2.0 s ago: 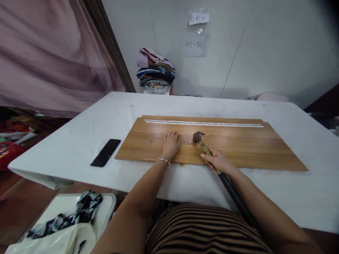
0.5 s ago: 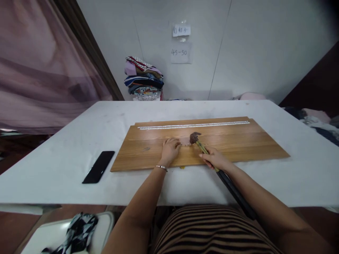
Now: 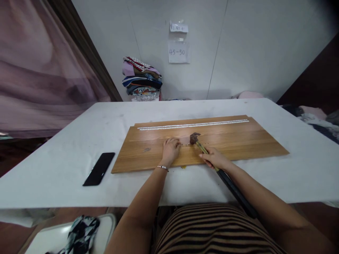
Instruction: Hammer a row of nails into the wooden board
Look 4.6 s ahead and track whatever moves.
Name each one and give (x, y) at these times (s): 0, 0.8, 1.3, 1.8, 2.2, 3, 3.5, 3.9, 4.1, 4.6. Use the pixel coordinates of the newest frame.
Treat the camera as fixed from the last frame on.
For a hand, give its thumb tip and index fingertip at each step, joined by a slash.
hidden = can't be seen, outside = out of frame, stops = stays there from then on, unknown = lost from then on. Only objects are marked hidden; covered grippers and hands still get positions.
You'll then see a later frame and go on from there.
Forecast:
claw hammer with yellow and black handle: (215, 167) (215, 166) (214, 166) (214, 167) (215, 167) (215, 166) (214, 166) (215, 167) (217, 166) (221, 161)
left hand: (178, 145)/(181, 145) (173, 141)/(176, 141) (175, 142)/(178, 142) (175, 142)/(178, 143) (174, 141)/(177, 144) (176, 141)/(177, 146) (175, 143)/(178, 144) (176, 146)/(178, 147) (160, 145)/(164, 143) (146, 149)/(150, 152)
right hand: (199, 156)/(204, 157) (198, 156)/(203, 155) (198, 155)/(203, 156) (199, 155)/(203, 156) (199, 155)/(204, 155) (198, 155)/(203, 155) (199, 155)/(204, 156) (200, 156)/(203, 154) (202, 155)/(202, 152) (210, 148)/(208, 146)

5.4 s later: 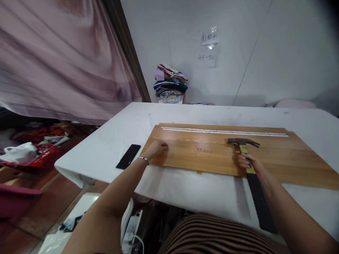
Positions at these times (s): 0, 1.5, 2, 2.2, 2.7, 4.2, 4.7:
small metal nail: hidden hidden hidden hidden (167, 158) (209, 147) (209, 147)
left hand: (166, 148)/(168, 148) (165, 146)/(167, 148) (166, 144)/(167, 144) (165, 143)/(165, 142) (165, 166)/(166, 165) (209, 148)/(210, 145) (210, 148)/(208, 142)

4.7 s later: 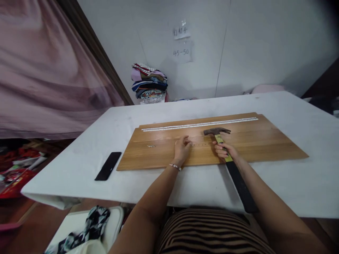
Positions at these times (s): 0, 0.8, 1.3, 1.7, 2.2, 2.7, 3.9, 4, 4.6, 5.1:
claw hammer with yellow and black handle: (229, 162) (229, 161) (229, 161) (229, 161) (226, 163) (223, 164) (219, 168) stops
left hand: (191, 143)/(188, 137) (189, 142)/(187, 134) (191, 143)/(193, 134) (193, 144)/(195, 135) (193, 144)/(194, 135) (193, 145)/(195, 138) (195, 145)/(193, 133) (194, 145)/(193, 133) (194, 145)/(194, 133) (174, 142)/(177, 141)
right hand: (217, 145)/(215, 143) (218, 145)/(215, 143) (217, 144)/(214, 143) (216, 145)/(214, 143) (213, 148)/(210, 146) (210, 150)/(208, 147) (204, 157)/(207, 155) (204, 157)/(207, 155) stops

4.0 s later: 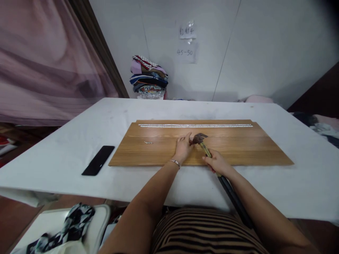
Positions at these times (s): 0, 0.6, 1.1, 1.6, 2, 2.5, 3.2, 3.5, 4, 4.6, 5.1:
left hand: (192, 145)/(192, 134) (192, 145)/(193, 134) (172, 141)/(175, 140) stops

